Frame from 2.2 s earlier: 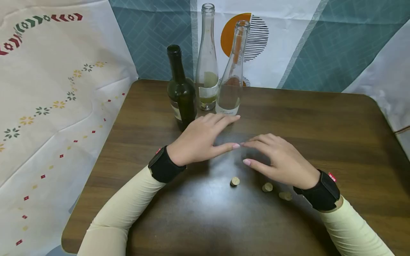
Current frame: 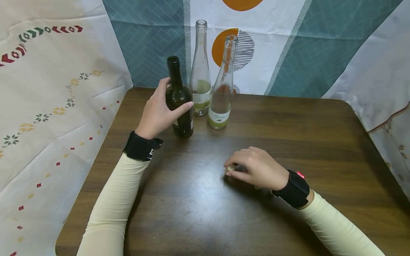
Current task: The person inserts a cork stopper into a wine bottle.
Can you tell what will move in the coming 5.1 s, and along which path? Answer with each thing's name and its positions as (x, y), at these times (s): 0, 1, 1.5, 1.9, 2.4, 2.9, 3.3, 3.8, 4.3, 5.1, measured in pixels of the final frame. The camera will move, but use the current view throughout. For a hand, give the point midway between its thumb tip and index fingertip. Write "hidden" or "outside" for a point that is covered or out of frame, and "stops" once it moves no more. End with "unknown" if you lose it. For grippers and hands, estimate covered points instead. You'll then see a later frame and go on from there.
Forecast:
dark green wine bottle: (179, 98) (190, 104) (196, 109) (201, 111) (206, 117) (208, 118) (213, 123) (217, 127) (221, 130) (221, 131)
tan cork stopper: (230, 169) (237, 135) (239, 124) (240, 116) (238, 111) (239, 90) (244, 79) (247, 78) (243, 81) (230, 91)
left hand: (181, 91) (192, 99) (197, 104) (202, 107) (208, 113) (210, 115) (217, 119) (221, 124) (224, 128) (224, 129)
right hand: (226, 172) (232, 137) (235, 121) (238, 115) (235, 111) (237, 87) (243, 75) (247, 73) (242, 76) (226, 91)

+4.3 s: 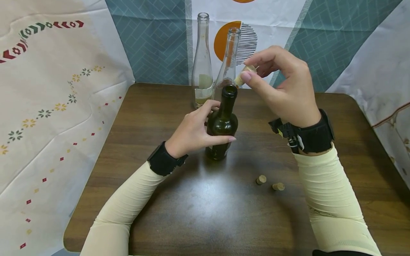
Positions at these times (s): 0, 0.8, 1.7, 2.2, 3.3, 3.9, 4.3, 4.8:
dark green wine bottle: (223, 125) (224, 126) (223, 126) (224, 126) (241, 120) (259, 111) (280, 105) (305, 99)
tan cork stopper: (246, 75) (232, 84) (228, 85) (231, 87) (256, 79) (283, 68) (312, 60) (344, 53)
left hand: (226, 123) (226, 124) (218, 130) (218, 131) (221, 131) (221, 130) stops
right hand: (245, 69) (228, 85) (221, 91) (225, 94) (243, 91) (268, 79) (296, 68) (328, 63)

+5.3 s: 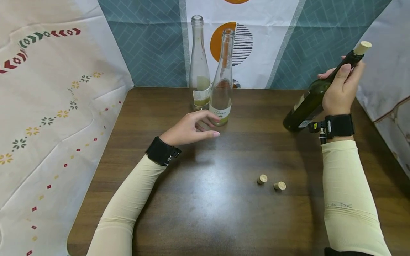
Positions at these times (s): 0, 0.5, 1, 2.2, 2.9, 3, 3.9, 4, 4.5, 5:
dark green wine bottle: (316, 96) (320, 97) (322, 97) (341, 99) stops
clear glass wine bottle: (223, 84) (223, 84) (223, 84) (226, 85) (228, 91) (228, 93) (228, 103) (228, 104) (232, 110) (233, 117)
tan cork stopper: (262, 179) (262, 179) (262, 179) (262, 179) (262, 179) (262, 179) (263, 178) (263, 177) (262, 177) (259, 163)
left hand: (216, 128) (210, 112) (211, 93) (221, 87) (223, 93) (223, 94) (225, 105) (225, 106) (227, 114) (231, 120)
right hand: (344, 58) (343, 62) (337, 71) (291, 127) (255, 174) (255, 178) (258, 181) (258, 181) (258, 180) (255, 167)

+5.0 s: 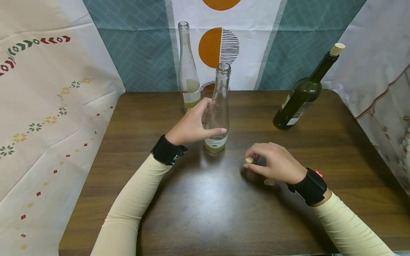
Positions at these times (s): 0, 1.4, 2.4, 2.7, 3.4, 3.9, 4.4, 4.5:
clear glass wine bottle: (218, 114) (221, 120) (222, 122) (223, 124) stops
tan cork stopper: (249, 161) (252, 118) (249, 97) (249, 89) (248, 66) (237, 70) (232, 73) (232, 74)
left hand: (219, 120) (222, 124) (223, 126) (223, 128) (225, 131) stops
right hand: (244, 165) (250, 119) (248, 96) (249, 86) (245, 60) (234, 65) stops

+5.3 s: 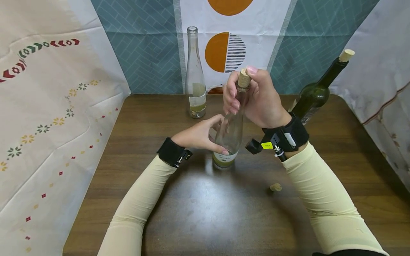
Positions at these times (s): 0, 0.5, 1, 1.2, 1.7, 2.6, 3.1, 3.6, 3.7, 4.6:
clear glass wine bottle: (231, 129) (231, 127) (232, 128) (232, 128) (239, 119) (256, 99) (265, 92) (272, 86) (273, 85) (276, 83)
tan cork stopper: (244, 78) (243, 78) (245, 78) (247, 77) (253, 70) (276, 46) (289, 37) (300, 31) (302, 30) (306, 28)
left hand: (226, 139) (226, 139) (226, 133) (227, 134) (226, 132) (221, 124) (210, 114) (204, 110) (204, 110) (193, 99)
right hand: (238, 83) (237, 82) (230, 98) (232, 97) (238, 89) (261, 63) (275, 54) (286, 48) (287, 47) (295, 48)

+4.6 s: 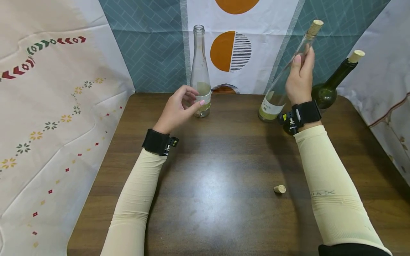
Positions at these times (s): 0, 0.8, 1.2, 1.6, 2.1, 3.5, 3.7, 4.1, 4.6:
clear glass wine bottle: (200, 77) (201, 76) (201, 77) (203, 79) (204, 83) (204, 91) (204, 91) stops
left hand: (198, 98) (199, 83) (199, 80) (201, 82) (202, 86) (204, 96) (204, 97) (204, 99) (205, 100)
right hand: (303, 48) (304, 59) (288, 68) (268, 88) (258, 113) (266, 174) (268, 178) (270, 186) (273, 191)

